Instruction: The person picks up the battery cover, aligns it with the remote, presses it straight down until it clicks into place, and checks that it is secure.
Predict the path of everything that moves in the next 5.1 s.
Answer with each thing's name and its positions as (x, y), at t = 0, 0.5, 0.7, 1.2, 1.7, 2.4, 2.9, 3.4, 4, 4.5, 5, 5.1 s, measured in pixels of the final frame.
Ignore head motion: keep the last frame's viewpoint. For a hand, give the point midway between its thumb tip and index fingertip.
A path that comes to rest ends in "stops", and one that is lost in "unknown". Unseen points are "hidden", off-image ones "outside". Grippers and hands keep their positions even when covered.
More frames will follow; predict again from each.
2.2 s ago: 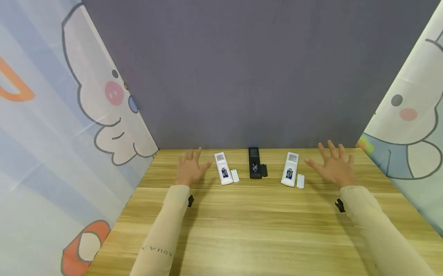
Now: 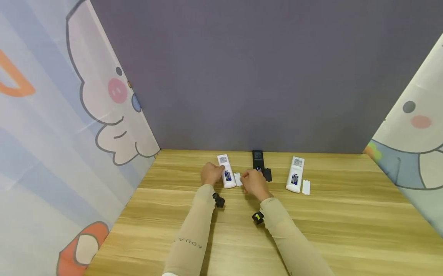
white battery cover: (238, 179) (238, 179) (237, 179) (238, 178) (237, 178) (237, 179) (237, 178) (235, 176) (233, 173) stops
right hand: (241, 181) (241, 182) (242, 183) (241, 184) (239, 187) (240, 184) (241, 181) (235, 177) (235, 174) stops

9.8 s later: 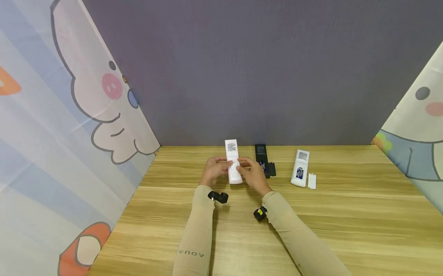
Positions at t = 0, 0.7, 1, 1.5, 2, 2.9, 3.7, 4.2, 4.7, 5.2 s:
right hand: (237, 164) (238, 165) (238, 166) (238, 167) (237, 167) (236, 168) (236, 173) stops

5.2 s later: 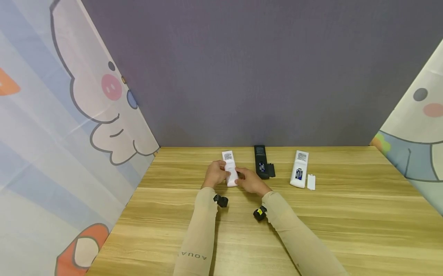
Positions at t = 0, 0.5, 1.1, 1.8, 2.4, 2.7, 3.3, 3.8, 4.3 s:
left hand: (227, 171) (227, 170) (227, 171) (238, 160) (252, 161) (257, 164) (260, 165) (264, 163) (263, 162)
right hand: (235, 176) (235, 176) (235, 177) (252, 162) (271, 160) (273, 163) (273, 167) stops

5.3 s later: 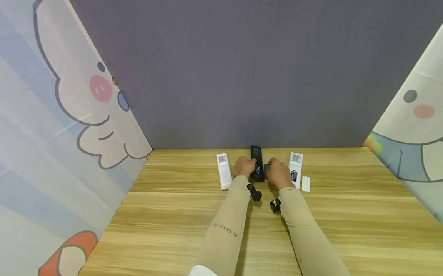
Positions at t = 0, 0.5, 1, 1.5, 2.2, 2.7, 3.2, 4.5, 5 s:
black battery cover: (267, 171) (267, 171) (267, 168) (266, 167) (265, 164) (263, 163) (260, 164) stops
right hand: (270, 169) (272, 167) (270, 167) (270, 164) (269, 161) (267, 160) (265, 161) stops

